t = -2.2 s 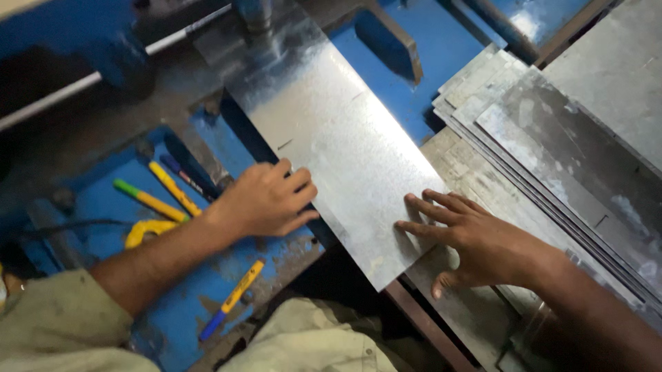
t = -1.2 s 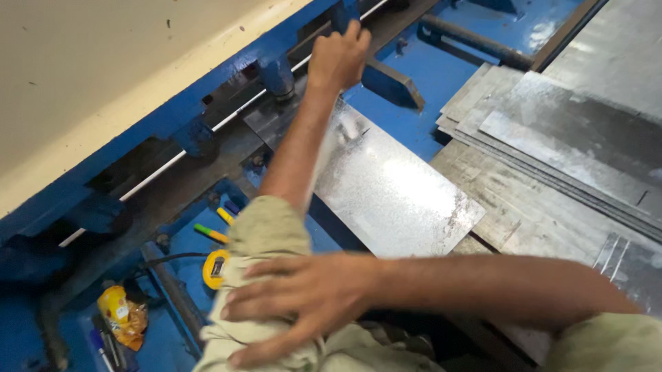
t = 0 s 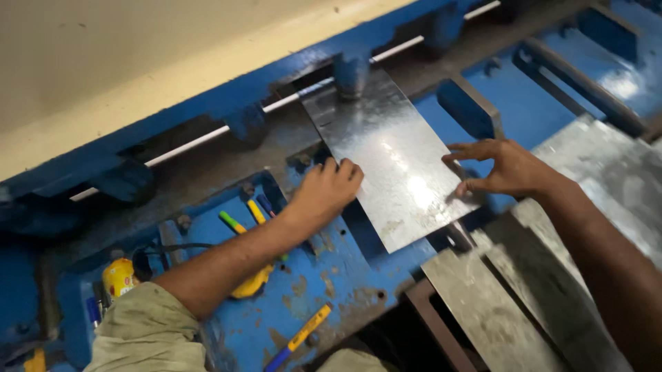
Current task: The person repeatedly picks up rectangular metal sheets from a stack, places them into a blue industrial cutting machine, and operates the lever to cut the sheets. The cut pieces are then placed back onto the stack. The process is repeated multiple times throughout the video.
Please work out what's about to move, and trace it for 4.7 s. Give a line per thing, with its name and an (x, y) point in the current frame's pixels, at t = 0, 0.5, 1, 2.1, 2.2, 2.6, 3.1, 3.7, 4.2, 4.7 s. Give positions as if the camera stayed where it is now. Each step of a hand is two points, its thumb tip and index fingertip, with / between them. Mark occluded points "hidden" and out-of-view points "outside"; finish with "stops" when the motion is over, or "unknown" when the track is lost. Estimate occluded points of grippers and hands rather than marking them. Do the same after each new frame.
rectangular galvanized metal sheet: (388, 157) (374, 123) (376, 137) (353, 123) (353, 124) (349, 126) (365, 114) (362, 122) (360, 124) (371, 119)
left hand: (344, 185)/(349, 171) (338, 164)/(341, 138) (357, 181)/(353, 149) (347, 182)/(339, 143) stops
right hand: (456, 201)/(443, 154) (443, 184)/(438, 131) (445, 172)/(440, 137) (432, 165)/(431, 138) stops

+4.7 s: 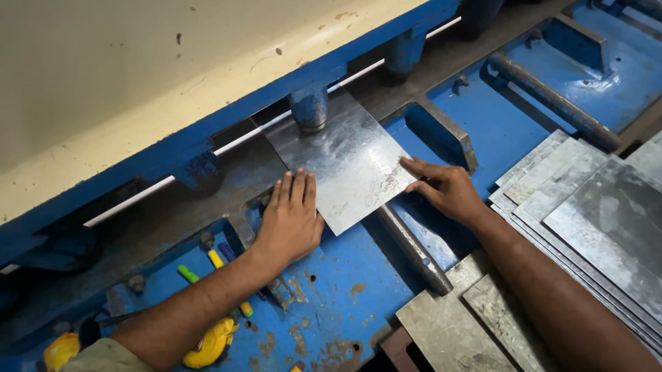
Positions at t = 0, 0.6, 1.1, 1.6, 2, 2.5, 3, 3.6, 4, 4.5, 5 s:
rectangular galvanized metal sheet: hidden hidden hidden hidden hidden hidden outside outside outside (413, 266) (393, 260)
left hand: (320, 216)/(308, 174) (319, 217)/(314, 181) (316, 219)/(315, 182) (308, 216)/(312, 177) (354, 228)/(314, 179) (306, 226)/(288, 225) (419, 329)/(412, 305) outside outside/(509, 371) (325, 194)/(327, 179) (340, 266)/(345, 259)
right hand: (409, 189)/(403, 162) (410, 185)/(402, 159) (411, 183)/(402, 159) (409, 178)/(402, 152) (411, 183)/(401, 155) (414, 192)/(418, 173) outside outside outside outside outside/(537, 316)

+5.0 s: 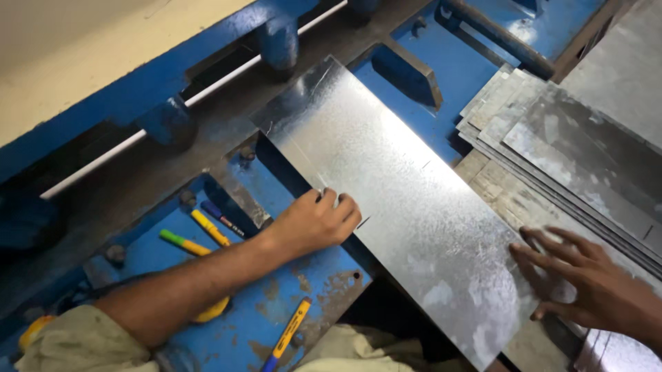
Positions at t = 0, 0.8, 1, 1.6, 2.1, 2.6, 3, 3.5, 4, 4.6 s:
rectangular galvanized metal sheet: (393, 202) (340, 107) (339, 103) (337, 100) (335, 97) (337, 99) (342, 88) (347, 81) (342, 96) (338, 94)
left hand: (342, 213)/(345, 205) (297, 163)/(309, 137) (303, 151)/(305, 129) (303, 154)/(295, 130) (301, 153)/(295, 130) (302, 156)/(293, 133) (298, 143)/(289, 119) (300, 139)/(292, 114) (309, 155)/(296, 124) (305, 153)/(297, 120)
right hand: (542, 316)/(515, 246) (427, 156)/(411, 116) (409, 148)/(400, 108) (397, 144)/(396, 102) (395, 146)/(395, 102) (395, 143)/(395, 101) (390, 137)/(388, 96) (390, 133)/(389, 89) (397, 141)/(394, 99) (397, 141)/(396, 98)

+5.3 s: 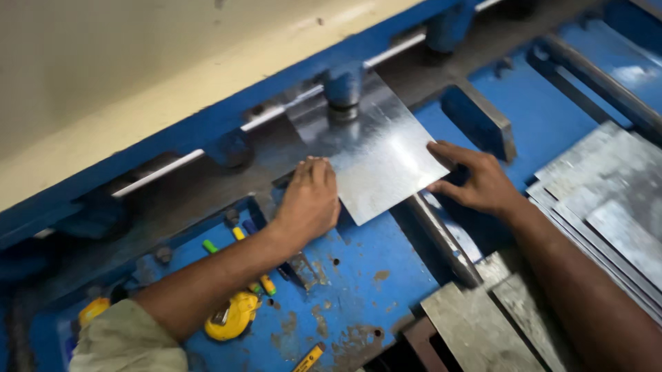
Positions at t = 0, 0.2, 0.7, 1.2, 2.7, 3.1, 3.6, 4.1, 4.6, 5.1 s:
rectangular galvanized metal sheet: (367, 148) (360, 141) (364, 140) (345, 143) hidden hidden hidden hidden hidden hidden
rectangular galvanized metal sheet: hidden hidden hidden hidden hidden outside outside outside (400, 263) (386, 245)
left hand: (335, 197)/(324, 160) (343, 202)/(319, 156) (371, 220)/(320, 160) (360, 205)/(307, 170) (478, 326)/(481, 312) outside outside (400, 277)/(420, 261) (301, 212)/(316, 182) (320, 244)/(341, 226)
right hand: (427, 189)/(427, 142) (437, 175)/(431, 141) (452, 167)/(434, 137) (419, 137)/(409, 106) (653, 358)/outside outside unknown

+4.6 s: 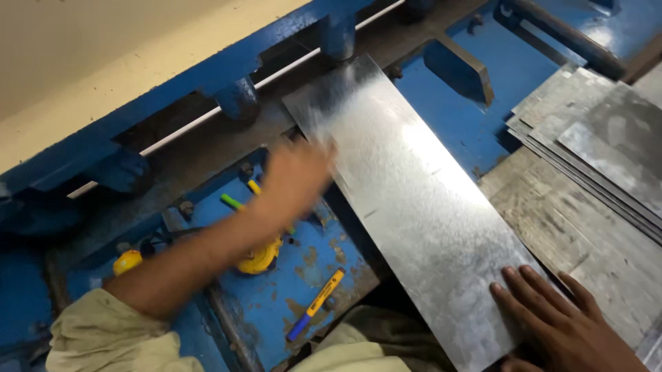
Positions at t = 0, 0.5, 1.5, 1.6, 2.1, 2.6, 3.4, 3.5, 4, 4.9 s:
rectangular galvanized metal sheet: (414, 207) (398, 195) (381, 194) (377, 178) (360, 109) (358, 115) (356, 114) (353, 115) (353, 107) (354, 102)
left hand: (316, 168)/(328, 138) (337, 196)/(355, 176) (329, 155)/(341, 140) (317, 148)/(328, 124) (317, 140)/(316, 101) (335, 170)/(330, 129) (333, 173)/(330, 130) (332, 170)/(330, 129) (329, 164)/(329, 126) (331, 161)/(332, 123)
right hand: (499, 358)/(500, 287) outside/(471, 275) (473, 305)/(444, 243) (485, 274)/(454, 227) (444, 139)/(435, 116) (421, 146)/(416, 113) (420, 146)/(416, 113) (419, 146)/(414, 114) (415, 140)/(411, 108) (416, 138)/(413, 106)

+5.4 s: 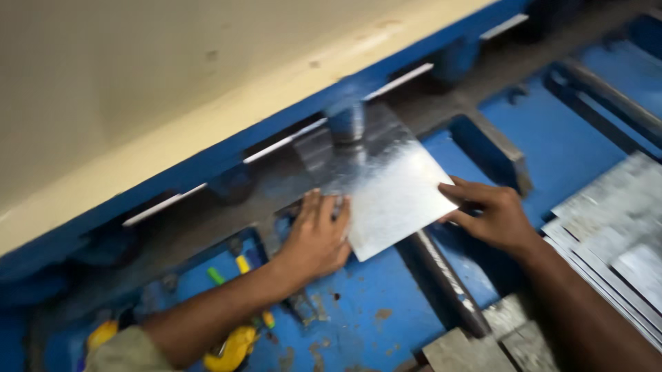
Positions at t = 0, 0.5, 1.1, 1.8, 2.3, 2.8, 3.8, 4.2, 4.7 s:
rectangular galvanized metal sheet: (374, 181) (378, 176) (377, 177) (369, 174) (377, 172) (371, 174) (336, 183) hidden hidden
left hand: (347, 238)/(346, 196) (347, 236)/(350, 194) (347, 235)/(348, 195) (340, 229)/(343, 189) (346, 230)/(347, 190) (347, 235)/(347, 194) (345, 224)/(320, 207) (347, 256)/(345, 248) outside
right hand: (444, 216)/(441, 185) (451, 217)/(447, 186) (449, 215)/(446, 186) (436, 213)/(434, 179) (446, 212)/(443, 180) (448, 208)/(443, 180) (413, 188)/(412, 137) outside outside

